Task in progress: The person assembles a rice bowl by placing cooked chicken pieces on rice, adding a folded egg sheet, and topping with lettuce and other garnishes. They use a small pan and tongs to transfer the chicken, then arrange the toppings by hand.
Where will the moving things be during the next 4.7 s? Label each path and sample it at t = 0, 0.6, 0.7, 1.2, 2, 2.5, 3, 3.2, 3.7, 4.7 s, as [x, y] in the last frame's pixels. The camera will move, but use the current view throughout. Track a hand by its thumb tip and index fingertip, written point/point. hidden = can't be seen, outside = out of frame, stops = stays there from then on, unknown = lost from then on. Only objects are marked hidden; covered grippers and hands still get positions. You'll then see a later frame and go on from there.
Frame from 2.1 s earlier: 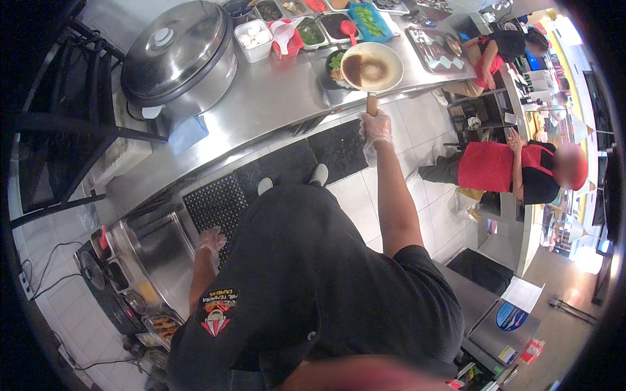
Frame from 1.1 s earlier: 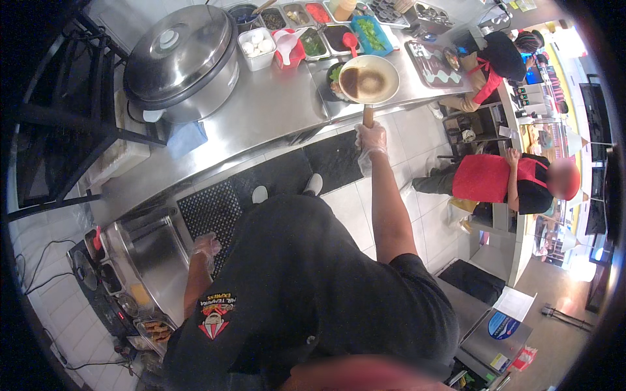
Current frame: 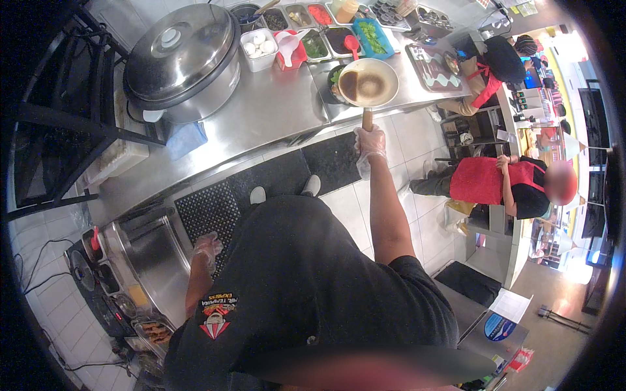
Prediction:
small cream frying pan with wooden handle: [368, 84] [374, 85] [375, 86] [382, 88] [383, 88] [388, 87] [381, 84] [382, 85] [387, 87] [383, 89]
right hand: [355, 129]/[361, 129] [362, 128]/[366, 130] [363, 129]/[368, 131] [370, 129]/[375, 132] [371, 129]/[375, 131] [375, 129]/[379, 130] [369, 126]/[374, 128] [370, 124]/[375, 128] [374, 126]/[379, 127] [372, 131]/[376, 133]

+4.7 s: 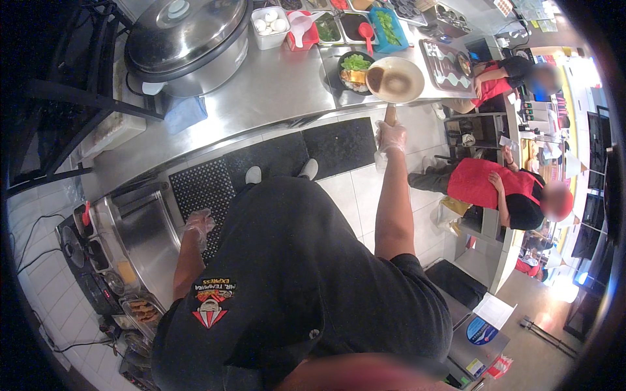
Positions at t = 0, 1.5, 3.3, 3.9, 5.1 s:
small cream frying pan with wooden handle: [394, 81] [397, 79] [398, 79] [388, 78] [403, 93]
left hand: [206, 210]/[208, 213] [206, 211]/[207, 210] [204, 206]/[207, 206] [199, 204]/[202, 203] [212, 254]/[212, 254]
right hand: [378, 121]/[382, 124] [381, 117]/[385, 121] [381, 120]/[385, 123] [373, 119]/[378, 121] [371, 134]/[374, 134]

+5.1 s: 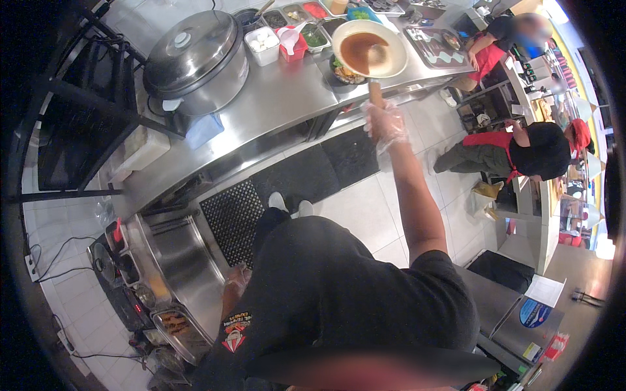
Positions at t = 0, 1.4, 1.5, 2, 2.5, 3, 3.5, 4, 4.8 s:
small cream frying pan with wooden handle: [370, 52] [116, 307] [117, 310] [121, 314] [122, 312] [122, 312] [122, 312] hidden hidden
squeeze bottle of orange sauce: [338, 6] [338, 6] [338, 6] [338, 6] [338, 6] [338, 6] [338, 6] [338, 6] outside
left hand: [244, 266]/[244, 266] [291, 335]/[292, 332] [294, 336]/[295, 330] [304, 326]/[307, 320] [280, 336]/[284, 331] [224, 298]/[226, 298] [256, 141]/[272, 145] [330, 66]/[334, 78] [328, 207]/[330, 210]
right hand: [365, 105]/[369, 106] [143, 300]/[145, 296] [142, 305]/[143, 300] [142, 310]/[143, 305] [151, 301]/[148, 295] [329, 201]/[331, 198] [397, 200]/[397, 203] [418, 165]/[421, 168] [334, 12]/[341, 11]

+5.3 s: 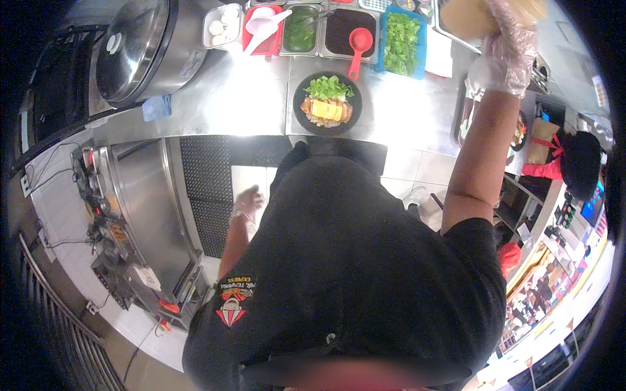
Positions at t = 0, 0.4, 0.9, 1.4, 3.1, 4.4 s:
squeeze bottle of orange sauce: [479, 17] [403, 125] [387, 118] [386, 109] [355, 105] outside
left hand: [253, 186]/[259, 190] [239, 171]/[243, 174] [236, 180]/[240, 182] [237, 183]/[240, 184] [237, 180]/[241, 181] [253, 193]/[256, 196]
right hand: [467, 8]/outside [379, 112]/[382, 102] [367, 119]/[382, 110] [366, 114]/[381, 104] [340, 107]/[356, 95] outside

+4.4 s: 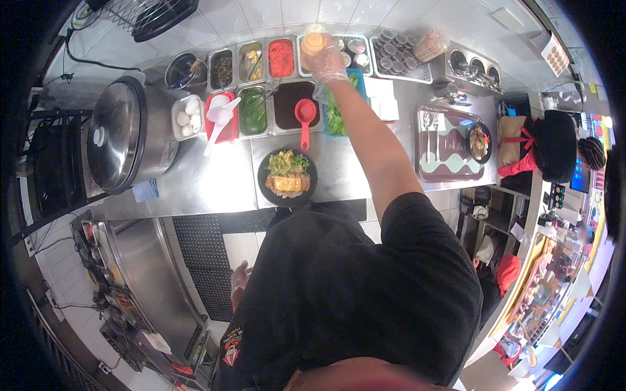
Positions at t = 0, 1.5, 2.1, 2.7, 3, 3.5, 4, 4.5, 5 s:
metal spice shaker with red label: [356, 46] [322, 171] [311, 179] [290, 174] [293, 153] [313, 153] [306, 157] [368, 36] [352, 43]
left hand: [243, 261]/[247, 263] [242, 262]/[247, 261] [250, 278]/[254, 277] [245, 278]/[250, 278] [247, 280]/[252, 281] [246, 277]/[251, 277] [248, 262]/[252, 264] [264, 253]/[268, 255] [271, 264]/[272, 266]
right hand: [303, 50]/[318, 38] [320, 188]/[316, 164] [311, 188]/[307, 166] [291, 190]/[285, 166] [293, 170]/[291, 149] [312, 165]/[312, 141] [303, 171]/[302, 145] [360, 42]/[372, 35] [352, 51]/[351, 47]

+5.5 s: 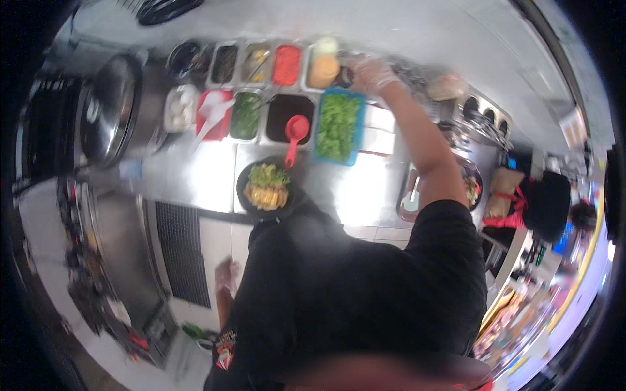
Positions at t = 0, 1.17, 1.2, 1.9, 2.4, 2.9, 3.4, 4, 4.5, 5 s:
metal spice shaker with yellow label: [346, 75] [276, 242] [276, 240] [300, 200] [283, 195] [283, 190] [362, 119] [350, 79] stops
left hand: [229, 255]/[232, 258] [208, 262]/[213, 264] [209, 265]/[213, 266] [203, 262]/[208, 262] [205, 265]/[211, 265] [207, 265]/[211, 266] [213, 254]/[217, 254] [230, 270]/[232, 270] [197, 241]/[203, 242] [179, 232]/[183, 236]
right hand: [355, 81]/[352, 67] [263, 256]/[281, 214] [264, 252]/[281, 213] [298, 210]/[300, 193] [281, 206]/[284, 185] [277, 205]/[281, 181] [335, 138]/[356, 114] [342, 83]/[356, 78] [269, 100]/[269, 98] [278, 104]/[287, 103]

